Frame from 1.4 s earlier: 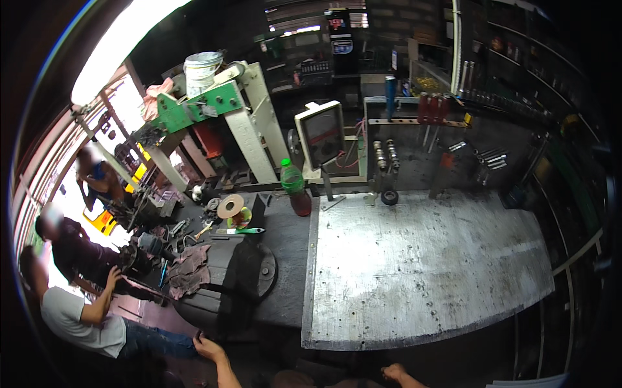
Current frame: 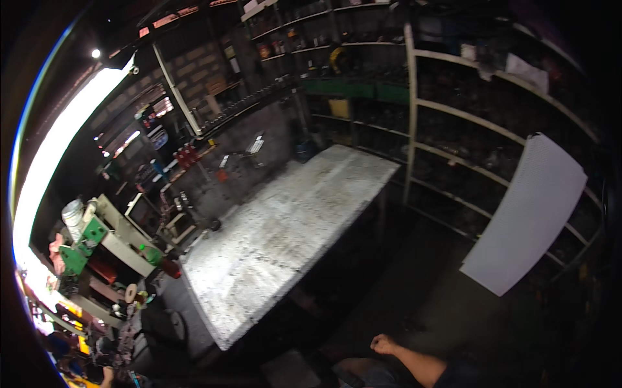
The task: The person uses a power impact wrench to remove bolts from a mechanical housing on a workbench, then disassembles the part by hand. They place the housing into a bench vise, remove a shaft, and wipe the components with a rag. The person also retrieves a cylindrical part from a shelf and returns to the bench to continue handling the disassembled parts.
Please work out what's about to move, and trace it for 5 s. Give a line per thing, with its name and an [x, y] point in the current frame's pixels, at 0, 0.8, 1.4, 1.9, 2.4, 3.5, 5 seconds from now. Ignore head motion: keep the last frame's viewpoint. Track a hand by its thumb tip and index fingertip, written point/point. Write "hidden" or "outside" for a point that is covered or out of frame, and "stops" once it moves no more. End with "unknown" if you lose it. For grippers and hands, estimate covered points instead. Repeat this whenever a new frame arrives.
left hand: outside [388, 341]/[388, 348] [524, 217]/[520, 216] unknown
right hand: [370, 348]/[371, 347] [463, 386]/outside [512, 344]/[510, 346] [572, 255]/[571, 259] [598, 183]/[599, 185] unknown

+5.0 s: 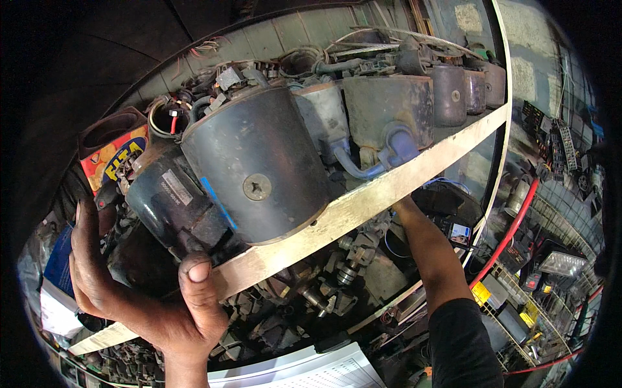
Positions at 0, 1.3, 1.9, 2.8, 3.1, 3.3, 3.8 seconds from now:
left hand: [193, 256]/[77, 210] [204, 255]/[79, 209] [205, 257]/[79, 206] [202, 234]/[100, 188] [200, 235]/[117, 186] [187, 230]/[111, 179] outside

